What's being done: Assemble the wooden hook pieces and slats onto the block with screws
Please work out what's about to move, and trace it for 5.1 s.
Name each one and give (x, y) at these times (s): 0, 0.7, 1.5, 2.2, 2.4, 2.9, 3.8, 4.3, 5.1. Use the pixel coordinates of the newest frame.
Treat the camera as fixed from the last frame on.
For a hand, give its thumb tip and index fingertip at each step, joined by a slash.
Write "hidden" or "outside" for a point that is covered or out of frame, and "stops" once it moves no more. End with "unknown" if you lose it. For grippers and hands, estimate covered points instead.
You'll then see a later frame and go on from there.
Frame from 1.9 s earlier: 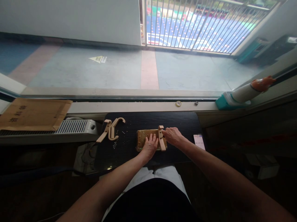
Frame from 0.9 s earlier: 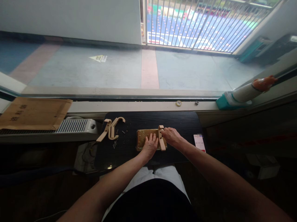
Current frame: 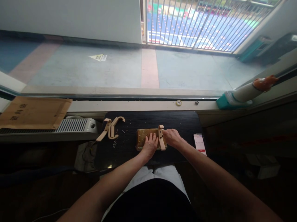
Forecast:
plastic-wrapped wooden block: (151, 139) (151, 139) (151, 139) (151, 139) (151, 139) (151, 139) (150, 144) (150, 150) hidden
small metal hex key: (163, 136) hidden hidden hidden hidden hidden (163, 140) (163, 142) (162, 139)
left hand: (156, 143)/(158, 138) (155, 143)/(158, 138) (155, 143)/(158, 138) (155, 143)/(158, 138) (155, 143)/(158, 138) (156, 143)/(158, 138) (153, 145)/(153, 130) (153, 143)/(149, 135) unknown
right hand: (165, 135)/(164, 137) (165, 136)/(164, 139) (166, 137)/(166, 140) (165, 135)/(165, 137) (165, 135)/(164, 137) (163, 137)/(163, 139) (165, 141)/(165, 143) stops

